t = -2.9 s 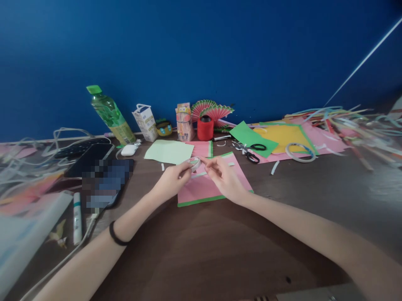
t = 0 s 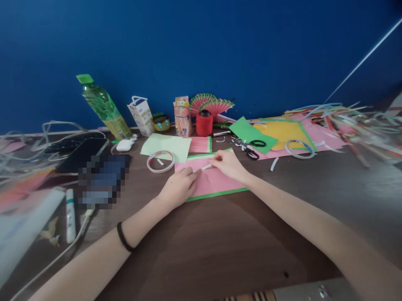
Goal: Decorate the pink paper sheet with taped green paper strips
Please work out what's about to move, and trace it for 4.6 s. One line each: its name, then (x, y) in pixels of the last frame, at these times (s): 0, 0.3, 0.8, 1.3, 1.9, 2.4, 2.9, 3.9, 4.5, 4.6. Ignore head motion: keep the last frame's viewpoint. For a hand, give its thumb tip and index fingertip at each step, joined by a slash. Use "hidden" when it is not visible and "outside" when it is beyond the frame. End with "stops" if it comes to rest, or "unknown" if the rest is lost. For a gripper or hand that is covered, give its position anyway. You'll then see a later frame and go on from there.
thin pale green paper strip: (203, 169) (203, 169) (203, 169) (204, 169) (204, 169) (204, 169) (204, 169) (204, 169) (188, 169) (187, 171)
left hand: (194, 180)/(201, 171) (194, 180)/(201, 171) (194, 179)/(200, 171) (195, 179)/(202, 168) (196, 181)/(203, 170) (197, 180)/(203, 170) (197, 180)/(202, 170) (196, 180)/(200, 172) (166, 156)/(170, 157) (163, 160)/(164, 160)
right hand: (210, 161)/(214, 164) (210, 161)/(214, 165) (211, 161)/(216, 164) (210, 161)/(215, 165) (211, 163)/(214, 165) (210, 164)/(214, 165) (210, 163)/(214, 165) (218, 158)/(217, 160) (210, 164)/(214, 165) (210, 164)/(214, 165)

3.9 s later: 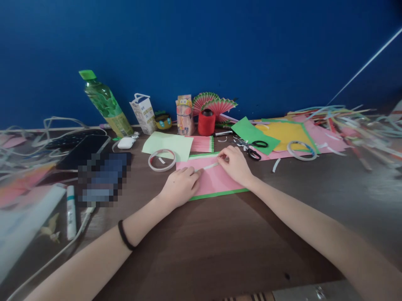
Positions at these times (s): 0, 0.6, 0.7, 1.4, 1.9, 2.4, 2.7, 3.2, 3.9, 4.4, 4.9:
white double-sided tape roll: (162, 160) (168, 159) (167, 160) (162, 145) (193, 149) (192, 152) (195, 162) (198, 166) stops
thin pale green paper strip: (206, 168) (190, 168) (189, 170) (184, 170) (159, 174) stops
left hand: (197, 179)/(202, 171) (168, 155)/(172, 156) (165, 159)/(166, 158) (164, 150)/(163, 149) (189, 160)/(189, 159) (192, 166)/(194, 166) (194, 167)/(199, 166) (196, 170)/(203, 169) (196, 171)/(203, 166) (197, 169)/(203, 166) (197, 170)/(201, 171)
right hand: (220, 158)/(219, 160) (211, 164)/(215, 164) (211, 163)/(215, 164) (212, 164)/(214, 166) (215, 157)/(208, 149) (212, 168)/(196, 156) (207, 163)/(206, 160) (205, 164)/(209, 165) (204, 169)/(206, 169) (205, 164)/(208, 165) (205, 163)/(210, 162)

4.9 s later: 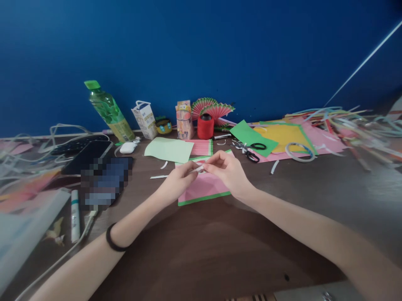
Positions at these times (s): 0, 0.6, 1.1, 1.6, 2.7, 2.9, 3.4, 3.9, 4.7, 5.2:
white double-sided tape roll: (197, 169) (197, 169) (199, 169) (198, 168) (192, 175) (201, 168) (170, 152) (155, 164) (148, 170) (148, 170)
thin pale green paper strip: (159, 177) (159, 177) (159, 177) (159, 177) (159, 177) (159, 177) (159, 177) (159, 177) (200, 170) (201, 168)
pale green paper sheet: (169, 150) (169, 150) (169, 150) (169, 150) (169, 150) (169, 150) (168, 139) (169, 148) stops
left hand: (196, 173)/(201, 174) (195, 176)/(203, 171) (196, 174)/(204, 171) (197, 173)/(204, 169) (197, 177)/(202, 179) (198, 174)/(203, 171) (174, 160)/(171, 165) (161, 166)/(153, 172) (195, 172)/(193, 176) (192, 168)/(191, 173)
right hand: (203, 166)/(209, 165) (199, 174)/(205, 173) (204, 164)/(209, 164) (205, 163)/(210, 164) (196, 179)/(205, 171) (206, 160)/(213, 158) (214, 153)/(217, 151) (215, 152)/(217, 151) (206, 164)/(204, 160) (210, 169)/(213, 169)

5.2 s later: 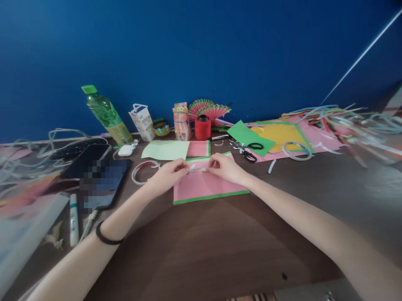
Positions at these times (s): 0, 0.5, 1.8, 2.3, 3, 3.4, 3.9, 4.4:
left hand: (190, 169)/(188, 174) (196, 176)/(194, 179) stops
right hand: (208, 170)/(211, 170) (202, 170)/(196, 170) (202, 168)/(199, 168) (202, 169)/(198, 167) (203, 172)/(198, 168) (200, 171)/(200, 169) (201, 175)/(199, 173) (202, 173)/(200, 173)

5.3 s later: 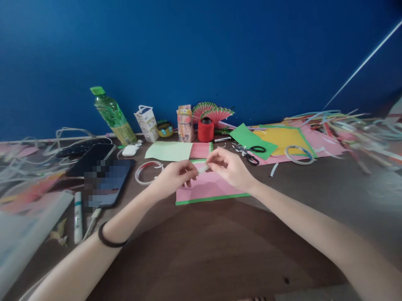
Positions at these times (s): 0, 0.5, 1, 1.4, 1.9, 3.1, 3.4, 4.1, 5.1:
left hand: (199, 172)/(197, 176) (202, 172)/(198, 180) (203, 174)/(200, 177) (196, 171)/(196, 174) (199, 173)/(201, 174) (199, 174)/(204, 178) stops
right hand: (208, 165)/(208, 164) (205, 169)/(206, 162) (207, 162)/(207, 160) (212, 156)/(209, 155) (205, 170)/(201, 172) (206, 171)/(203, 175) (204, 171)/(203, 174) (207, 173)/(205, 177) (206, 172)/(202, 175)

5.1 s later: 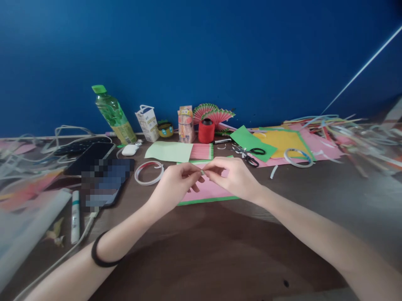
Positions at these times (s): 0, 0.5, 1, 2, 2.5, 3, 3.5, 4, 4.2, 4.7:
thin pale green paper strip: (203, 172) (204, 173) (205, 172) (203, 162) (200, 165) (193, 167) (202, 170) (206, 167) (208, 160) (204, 172)
left hand: (202, 174)/(204, 180) (202, 175)/(206, 181) (204, 175)/(205, 179) (196, 170)/(194, 174) (197, 170)/(195, 175) (197, 172)/(200, 173) (208, 178)/(206, 183) (203, 174)/(204, 180) (201, 172)/(202, 176) (205, 175)/(210, 178)
right hand: (207, 172)/(203, 176) (208, 171)/(207, 178) (209, 170)/(206, 173) (250, 140)/(249, 143) (253, 141)/(249, 138) (240, 140)/(236, 139) (208, 171)/(204, 172) (216, 158)/(215, 162) (222, 148)/(218, 148) (210, 172)/(206, 178)

